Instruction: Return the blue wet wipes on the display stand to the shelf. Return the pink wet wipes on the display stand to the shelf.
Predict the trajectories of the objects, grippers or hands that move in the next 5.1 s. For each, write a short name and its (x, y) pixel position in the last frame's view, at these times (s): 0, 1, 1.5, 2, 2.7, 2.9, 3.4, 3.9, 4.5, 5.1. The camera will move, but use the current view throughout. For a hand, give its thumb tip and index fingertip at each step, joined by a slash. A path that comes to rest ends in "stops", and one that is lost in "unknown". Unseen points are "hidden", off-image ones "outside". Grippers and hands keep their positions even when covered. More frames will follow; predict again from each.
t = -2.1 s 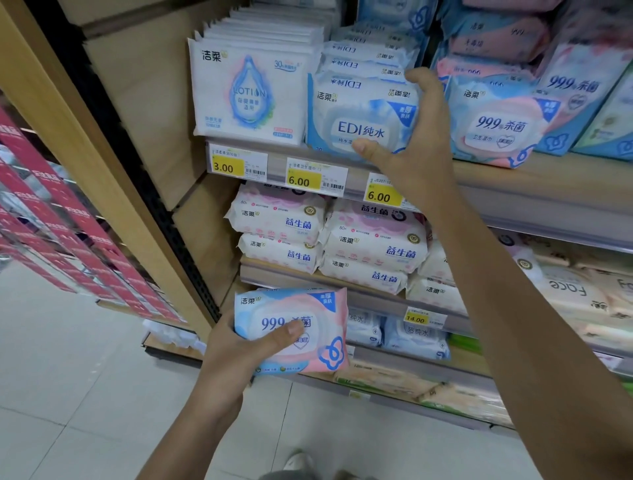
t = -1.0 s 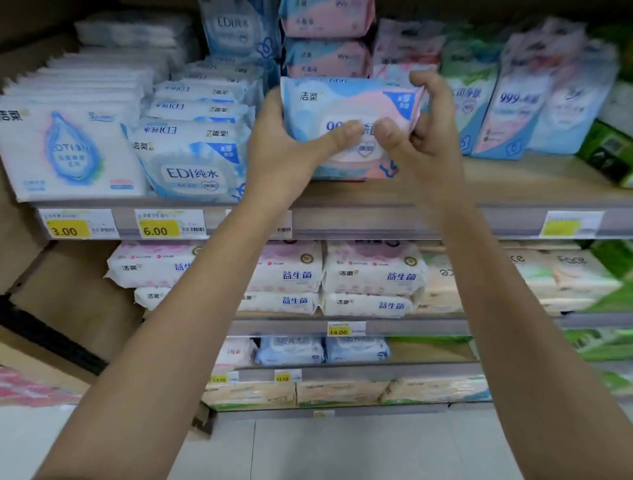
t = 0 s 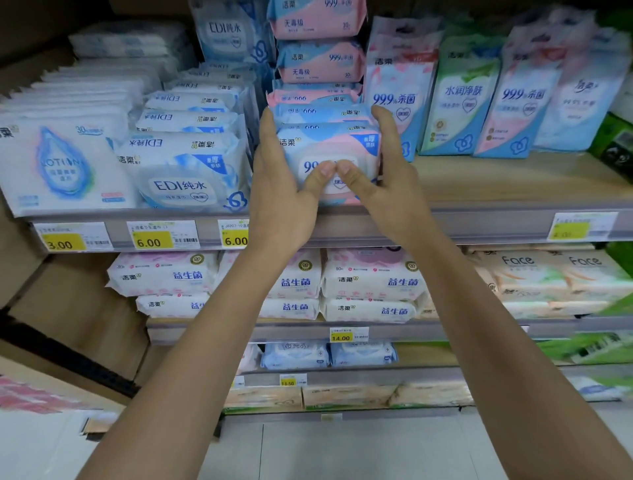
left hand: (329, 159)/(268, 113) (257, 443)/(264, 439) outside unknown
right hand: (339, 160)/(372, 108) (309, 404)/(309, 414) outside unknown

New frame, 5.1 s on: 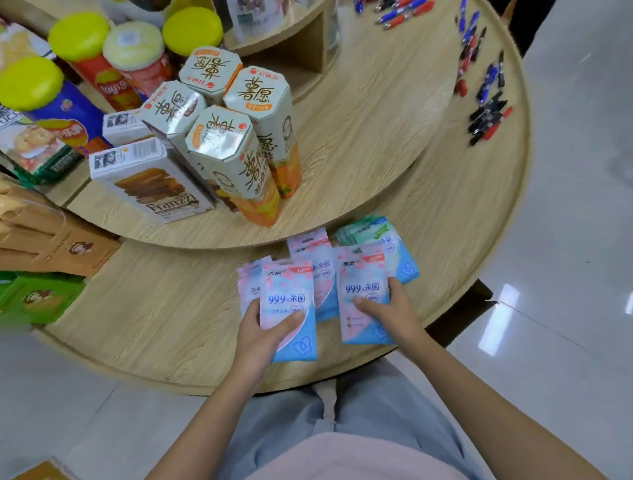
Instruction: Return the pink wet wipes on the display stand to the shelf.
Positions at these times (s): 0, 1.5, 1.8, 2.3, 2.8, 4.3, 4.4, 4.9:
slim pink 99.9% wet wipes pack: (289, 310) outside outside hidden hidden hidden hidden hidden
slim pink 99.9% wet wipes pack: (364, 295) outside hidden hidden hidden hidden hidden hidden
left hand: (305, 316)/(288, 302) outside outside unknown
right hand: (357, 303)/(370, 288) outside unknown

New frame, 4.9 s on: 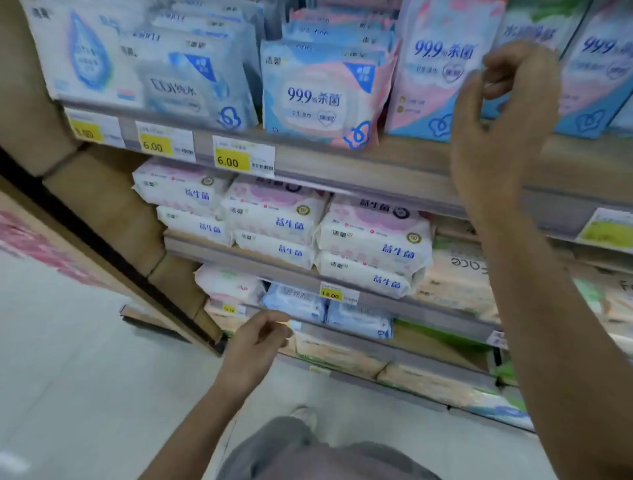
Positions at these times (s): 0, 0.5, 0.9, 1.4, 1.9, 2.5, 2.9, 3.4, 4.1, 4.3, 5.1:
left hand: (280, 331)/(290, 324) outside/(255, 478) outside unknown
right hand: (486, 71)/(483, 65) (311, 408)/(308, 407) outside outside outside unknown

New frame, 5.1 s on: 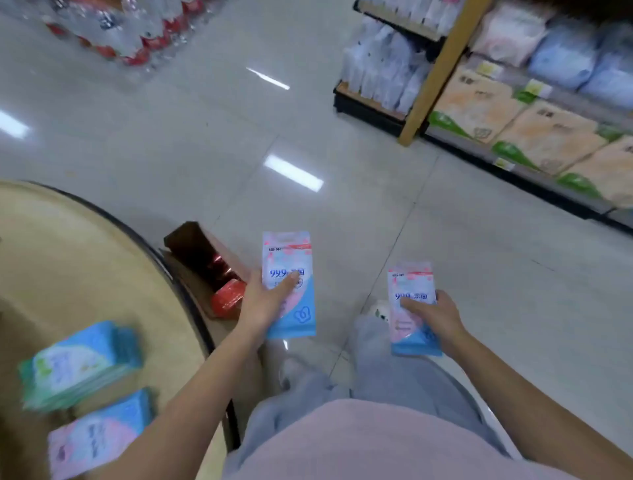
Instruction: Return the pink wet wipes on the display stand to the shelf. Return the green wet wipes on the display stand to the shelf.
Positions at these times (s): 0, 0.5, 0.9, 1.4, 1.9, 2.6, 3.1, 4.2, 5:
slim pink 99.9% wet wipes pack: (289, 284) (457, 204) (527, 129) outside outside outside outside outside hidden
slim pink 99.9% wet wipes pack: (413, 308) (565, 211) (616, 152) outside outside outside outside hidden hidden
left hand: (305, 271)/(301, 272) (469, 196)/(461, 202) (537, 122)/(532, 125) outside outside outside outside outside (563, 201)/(550, 201)
right hand: (404, 301)/(415, 300) (552, 204)/(560, 206) (600, 147)/(606, 156) outside outside outside outside outside (579, 120)/(566, 127)

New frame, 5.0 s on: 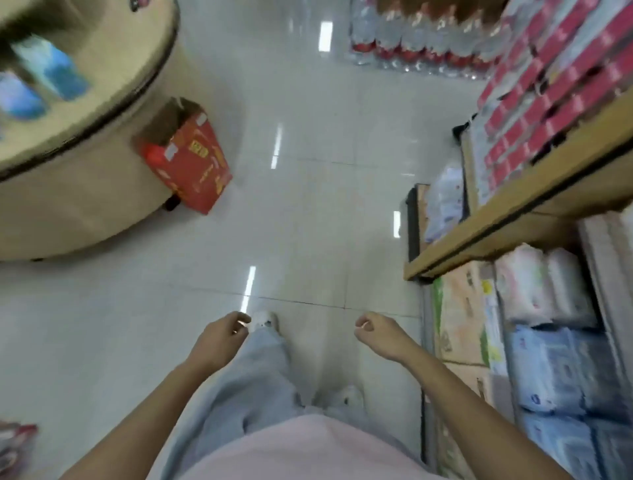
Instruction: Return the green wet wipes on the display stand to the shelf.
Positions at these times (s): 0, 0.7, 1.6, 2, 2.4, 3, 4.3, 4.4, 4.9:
green wet wipes pack: (53, 65) (53, 65) (53, 65) (41, 59) outside outside (140, 255) (146, 276) (294, 417)
green wet wipes pack: hidden hidden hidden hidden (48, 63) (45, 45) (62, 346) (68, 375) outside
left hand: (239, 331)/(246, 325) (65, 216)/(72, 212) (28, 46)/(35, 71) (36, 49)/(28, 68) outside outside (153, 252)/(165, 253) (162, 274)/(174, 275) (312, 423)/(323, 413)
right hand: (350, 325)/(350, 324) (224, 210)/(221, 212) (83, 57)/(79, 58) (61, 47)/(74, 52) (26, 57)/(65, 76) (36, 47)/(57, 48) (99, 344)/(103, 348) (111, 376)/(113, 379) outside

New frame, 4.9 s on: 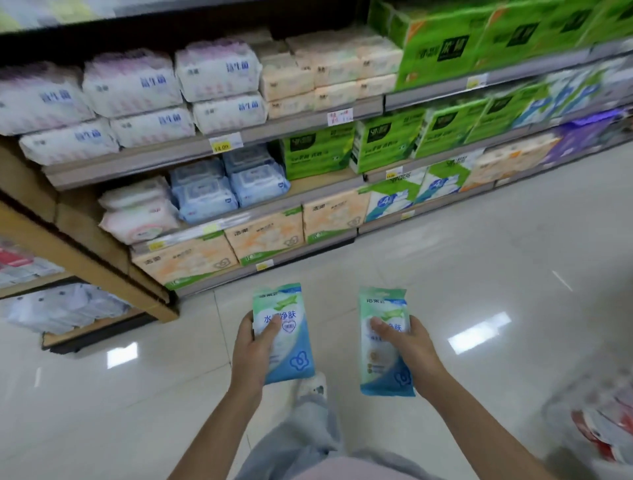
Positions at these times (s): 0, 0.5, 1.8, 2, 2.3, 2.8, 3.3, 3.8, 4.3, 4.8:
green wet wipes pack: (283, 333) (318, 140) outside outside outside outside outside hidden hidden hidden
green wet wipes pack: (386, 341) (389, 157) outside outside outside hidden hidden hidden hidden hidden
left hand: (279, 317)/(273, 313) (312, 127)/(305, 126) outside outside outside outside outside (308, 218)/(308, 219) (361, 425)/(359, 416) outside
right hand: (371, 320)/(380, 320) (375, 140)/(381, 143) outside outside outside outside outside (323, 200)/(329, 202) (264, 352)/(268, 357) outside

